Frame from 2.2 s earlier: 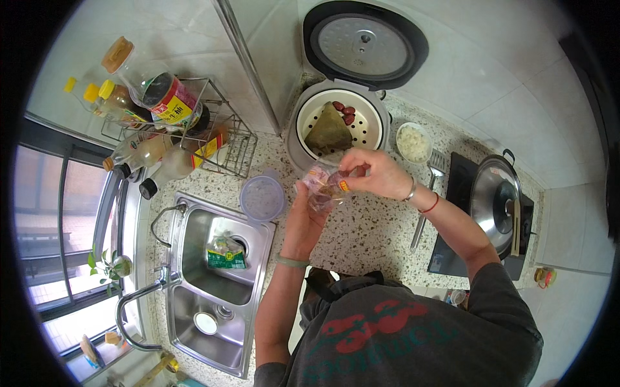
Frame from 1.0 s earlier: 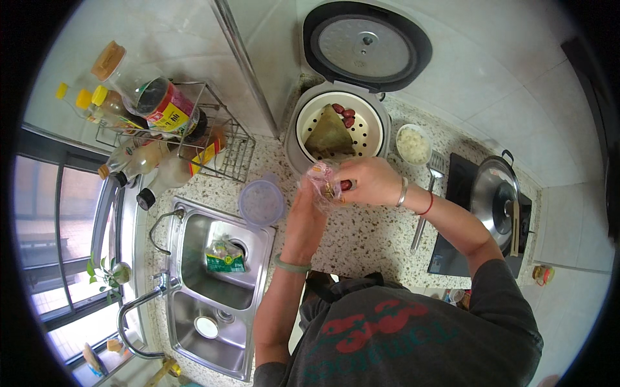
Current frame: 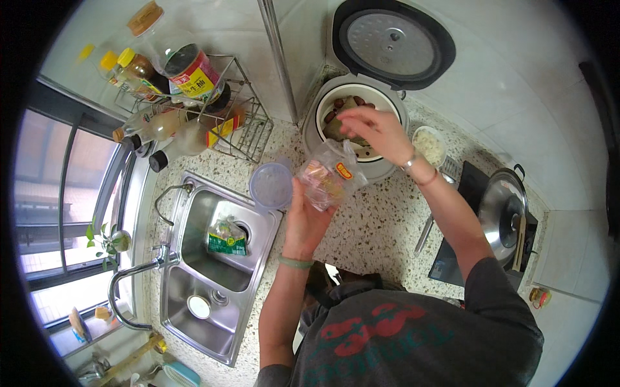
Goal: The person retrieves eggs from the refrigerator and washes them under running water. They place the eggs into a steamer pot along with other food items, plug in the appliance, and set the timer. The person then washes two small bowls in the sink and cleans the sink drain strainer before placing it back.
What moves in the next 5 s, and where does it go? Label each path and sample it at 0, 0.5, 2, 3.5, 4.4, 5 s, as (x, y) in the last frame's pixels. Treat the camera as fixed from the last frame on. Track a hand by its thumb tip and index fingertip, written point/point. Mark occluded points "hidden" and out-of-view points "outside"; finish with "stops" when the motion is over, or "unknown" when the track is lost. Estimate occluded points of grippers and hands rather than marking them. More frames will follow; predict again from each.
clear plastic snack bag with orange label: (330, 174) (271, 238) outside hidden hidden hidden
left hand: (294, 179)/(318, 166) (247, 250)/(259, 230) outside outside outside outside
right hand: (349, 128)/(341, 118) (280, 239)/(275, 221) outside outside outside outside

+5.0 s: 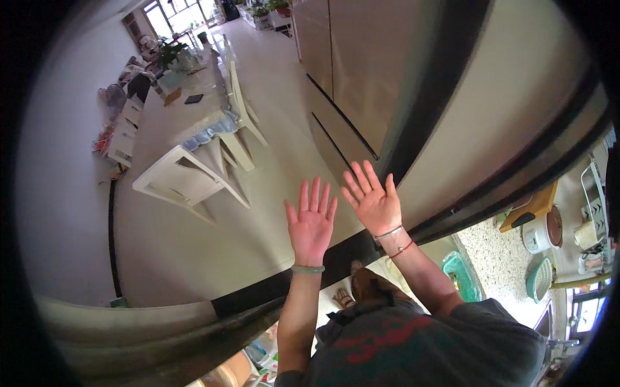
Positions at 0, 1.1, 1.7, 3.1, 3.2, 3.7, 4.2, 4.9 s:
right refrigerator door: (363, 63) (363, 63) (383, 30) (408, 111) (380, 113) stops
left refrigerator door with stickers: (312, 39) (312, 39) (312, 39) (312, 39) (312, 39) (358, 6) (348, 0) (285, 12)
left hand: (287, 200)/(306, 179) (320, 104)/(334, 112) (329, 104)/(344, 116) (324, 113)/(333, 122) (326, 107)/(335, 114) (330, 102)/(343, 107) (321, 106)/(337, 112) (272, 102)/(273, 103)
right hand: (393, 174)/(366, 160) (357, 130)/(353, 128) (353, 127)/(353, 127) (339, 239)/(342, 235) (318, 231)/(316, 225) (352, 117)/(347, 117) (342, 125)/(337, 120) (314, 111)/(313, 112)

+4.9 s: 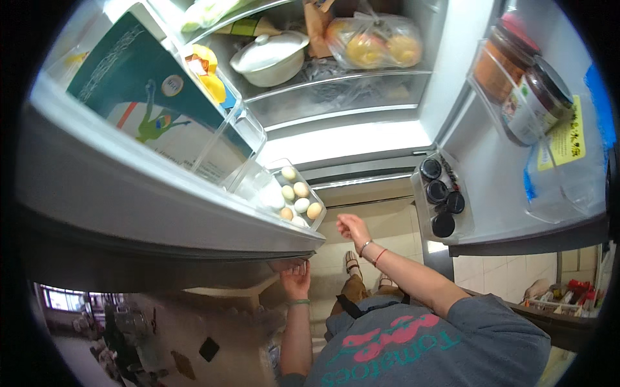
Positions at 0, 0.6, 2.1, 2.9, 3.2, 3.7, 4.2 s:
left refrigerator door with stickers: (155, 179) (156, 234) (163, 196) stops
olive-green egg: (288, 193) (277, 210) (299, 234) (301, 238) (307, 238) (327, 202) (336, 187)
pale blue-white egg: (276, 201) (276, 201) (276, 201) (285, 209) (288, 212) (319, 181) (326, 159)
left hand: (281, 265)/(288, 264) (261, 280)/(266, 273) (282, 232)/(286, 219) (281, 231)/(288, 224) (285, 222)/(298, 217) (311, 180)/(321, 177) (320, 160)/(326, 158)
right hand: (341, 216)/(338, 217) (281, 217)/(280, 216) (275, 213)/(274, 210) (269, 212)/(264, 203) (297, 219)/(290, 211) (330, 149)/(325, 153) (358, 111)/(355, 113)

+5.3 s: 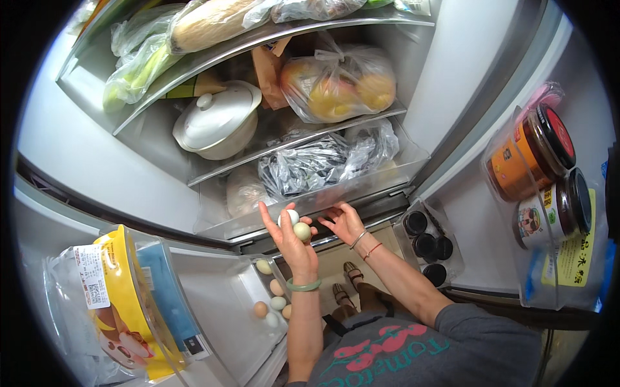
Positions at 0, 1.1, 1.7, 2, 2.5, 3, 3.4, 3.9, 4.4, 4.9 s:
olive-green egg: (302, 231) (315, 221) (340, 226) (350, 275) (369, 344) (320, 386) outside (317, 386) (333, 269) (304, 227)
pale blue-white egg: (290, 218) (305, 206) (333, 208) (348, 258) (324, 345) (310, 385) (310, 383) (309, 380) (321, 259) (291, 217)
plastic bag of purple food: (373, 145) (375, 140) (365, 142) (346, 217) (347, 343) outside outside outside stops
left hand: (282, 214)/(263, 205) (298, 198)/(299, 187) (327, 199)/(322, 183) (337, 251)/(343, 244) (355, 332)/(358, 325) outside/(304, 385) outside (299, 382)/(299, 375) (325, 254)/(297, 240) (294, 209)/(262, 212)
right hand: (337, 202)/(333, 203) (350, 152)/(350, 148) (399, 111)/(406, 116) (381, 189)/(391, 190) (357, 328)/(344, 324) outside outside (301, 360)/(303, 359) (334, 199)/(329, 201) (324, 192)/(315, 194)

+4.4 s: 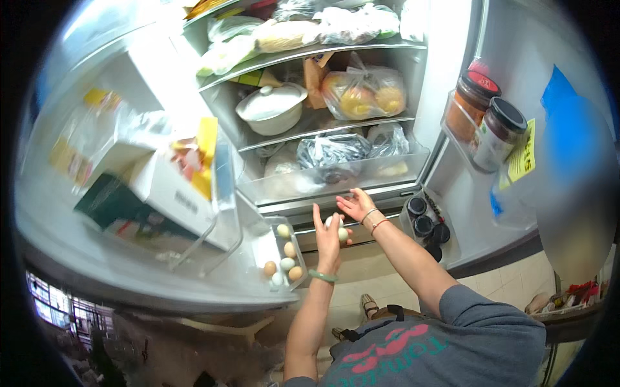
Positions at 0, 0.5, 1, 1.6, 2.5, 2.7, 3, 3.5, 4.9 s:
right refrigerator door: (499, 174) (499, 174) (499, 174) (499, 174) (499, 174) (499, 174) (499, 174) (500, 170) (473, 153)
left refrigerator door with stickers: (155, 208) (155, 208) (155, 208) (155, 208) (155, 208) (155, 208) (155, 208) (171, 206) (240, 131)
olive-green egg: (342, 234) (324, 200) (320, 183) (314, 178) (329, 236) (326, 274) (303, 330) (275, 326) (328, 282)
pale blue-white egg: (333, 223) (315, 190) (312, 173) (309, 167) (326, 224) (322, 259) (297, 319) (269, 318) (327, 269)
clear refrigerator drawer: (334, 180) (343, 163) (337, 145) (331, 140) (340, 147) stops
left hand: (338, 215)/(317, 206) (319, 182)/(293, 184) (316, 165)/(291, 168) (310, 159)/(290, 161) (318, 215)/(314, 207) (311, 254)/(312, 243) (288, 314)/(286, 308) (265, 313)/(248, 310) (332, 260)/(333, 260)
right hand: (353, 188)/(350, 190) (346, 181)/(339, 183) (342, 166)/(334, 170) (341, 158)/(337, 162) (343, 168)/(333, 166) (349, 212)/(331, 211) (390, 273)/(377, 275) (459, 268)/(452, 268) (402, 266)/(394, 269)

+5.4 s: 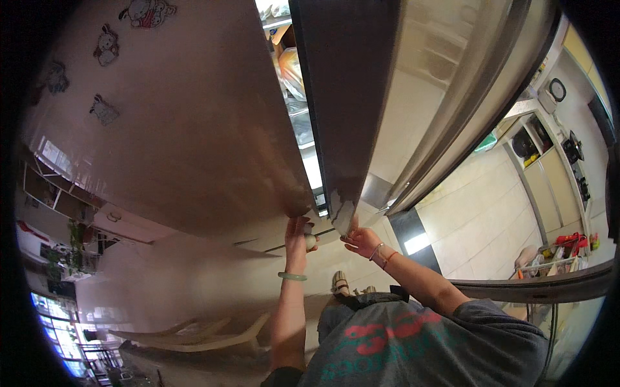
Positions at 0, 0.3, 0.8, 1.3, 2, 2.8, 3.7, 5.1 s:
right refrigerator door: (373, 106) (403, 105) (404, 104) (377, 100) (377, 100) hidden hidden hidden
olive-green egg: (310, 241) (310, 242) (310, 230) (317, 236) (421, 205) (512, 180) (532, 136) (514, 83)
pale blue-white egg: (308, 243) (307, 230) (307, 218) (319, 224) (426, 193) (516, 174) (538, 137) (511, 78)
left hand: (300, 218)/(306, 219) (301, 218)/(306, 220) (300, 209)/(307, 210) (313, 212)/(323, 213) (423, 179)/(431, 193) (516, 164)/(517, 177) (533, 128)/(533, 135) (510, 75)/(511, 78)
right hand: (353, 232)/(347, 232) (344, 223)/(341, 224) (340, 215)/(339, 218) (329, 213)/(325, 212) (436, 185)/(426, 185) (518, 174)/(515, 171) (542, 137)/(537, 138) (511, 75)/(508, 77)

